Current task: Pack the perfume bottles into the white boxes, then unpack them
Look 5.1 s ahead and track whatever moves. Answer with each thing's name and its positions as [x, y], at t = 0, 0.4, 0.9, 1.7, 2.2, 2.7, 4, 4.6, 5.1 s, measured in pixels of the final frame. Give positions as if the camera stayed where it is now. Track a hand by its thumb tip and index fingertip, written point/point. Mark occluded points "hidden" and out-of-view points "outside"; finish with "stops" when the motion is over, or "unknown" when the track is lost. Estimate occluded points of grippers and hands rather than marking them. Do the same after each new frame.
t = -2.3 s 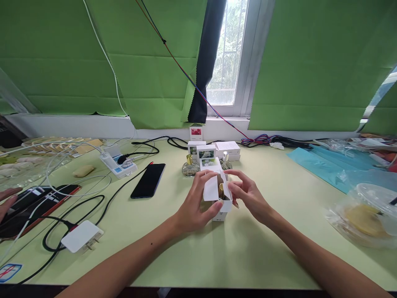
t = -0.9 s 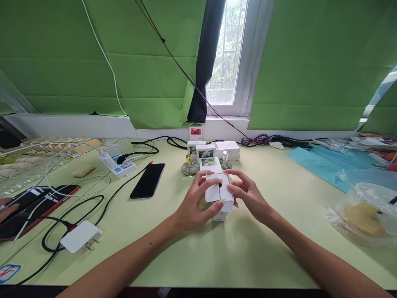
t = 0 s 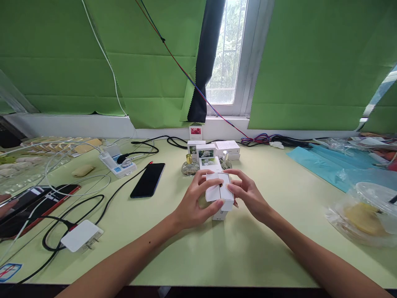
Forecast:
left hand: [222, 201]/[223, 184] [222, 201]/[223, 184] [222, 201]/[224, 184] [222, 201]/[224, 185] [223, 202]/[224, 185] [223, 202]/[224, 192] [226, 209]/[222, 191] [226, 209]/[219, 184] [220, 199]/[216, 180]

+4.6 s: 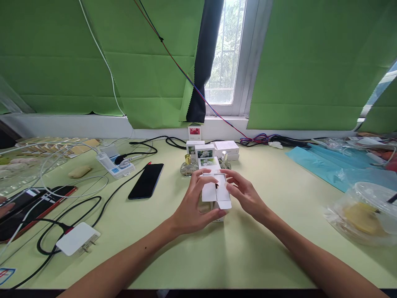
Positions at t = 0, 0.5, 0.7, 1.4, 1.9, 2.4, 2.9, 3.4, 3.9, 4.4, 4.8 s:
left hand: [226, 210]/[219, 184] [219, 199]/[215, 181] [219, 198]/[214, 179] [216, 196]/[214, 178] [216, 196]/[213, 177] [215, 196]/[214, 177] [215, 196]/[213, 173] [218, 199]/[210, 169] [218, 199]/[208, 174] [218, 198]/[217, 177] [220, 196]/[225, 180]
right hand: [225, 183]/[219, 173] [225, 187]/[218, 171] [225, 190]/[220, 169] [224, 195]/[221, 171] [224, 195]/[220, 173] [224, 195]/[219, 177] [224, 195]/[217, 180] [224, 194]/[217, 181] [223, 194]/[216, 181] [223, 195]/[216, 181] [220, 197]/[216, 180]

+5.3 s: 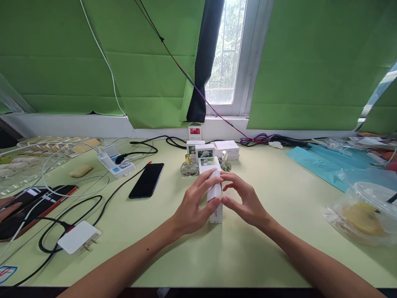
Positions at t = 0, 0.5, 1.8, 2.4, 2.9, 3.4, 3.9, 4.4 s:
right hand: [219, 198]/[217, 179] [220, 196]/[219, 178] [222, 192]/[219, 177] [225, 187]/[219, 177] stops

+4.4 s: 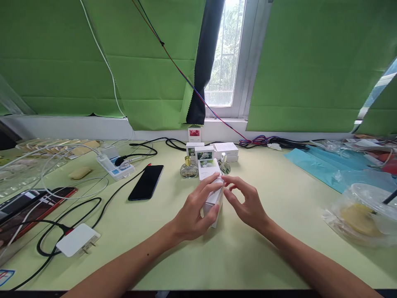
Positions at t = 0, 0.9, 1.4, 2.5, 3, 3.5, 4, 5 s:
left hand: [216, 205]/[226, 187] [216, 201]/[225, 187] [215, 199]/[225, 187] [217, 200]/[224, 189] [214, 198]/[225, 191] [216, 199]/[225, 190] [211, 200]/[225, 186] [202, 185]/[207, 184]
right hand: [226, 190]/[220, 179] [226, 189]/[219, 179] [226, 189]/[218, 180] [223, 189]/[220, 184] [224, 191]/[218, 184] [225, 189]/[219, 185] [218, 200]/[218, 176] [214, 209]/[216, 180]

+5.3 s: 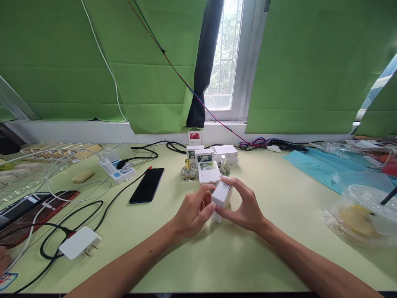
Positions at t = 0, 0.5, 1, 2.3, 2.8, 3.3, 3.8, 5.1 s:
white perfume box with orange flower picture: [221, 199] [226, 196] [226, 196] [222, 188] [221, 187] [221, 194] [226, 200] [221, 197]
left hand: [213, 202]/[217, 194] [223, 222]/[221, 184] [221, 212]/[229, 189] [222, 208]/[218, 178] [221, 206]/[215, 178] [222, 215]/[225, 193] [227, 223]/[225, 194] [229, 218]/[230, 189]
right hand: [217, 205]/[221, 181] [222, 193]/[228, 176] [223, 191]/[229, 175] [222, 193]/[230, 165] [220, 197]/[227, 167] [217, 202]/[228, 167] [221, 199]/[228, 175] [232, 177]/[215, 180]

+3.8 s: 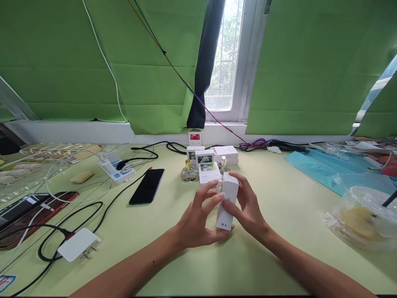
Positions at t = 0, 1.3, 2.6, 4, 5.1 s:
white perfume box with orange flower picture: [227, 201] [222, 198] [213, 177] [210, 170] [210, 168]
left hand: [228, 224]/[226, 195] [230, 220]/[231, 190] [211, 189]/[210, 182] [203, 182]/[204, 177] [196, 175]/[196, 173]
right hand: [222, 201]/[229, 176] [233, 178]/[216, 181] [228, 180]/[215, 189] [224, 183]/[221, 187] [222, 187]/[217, 186]

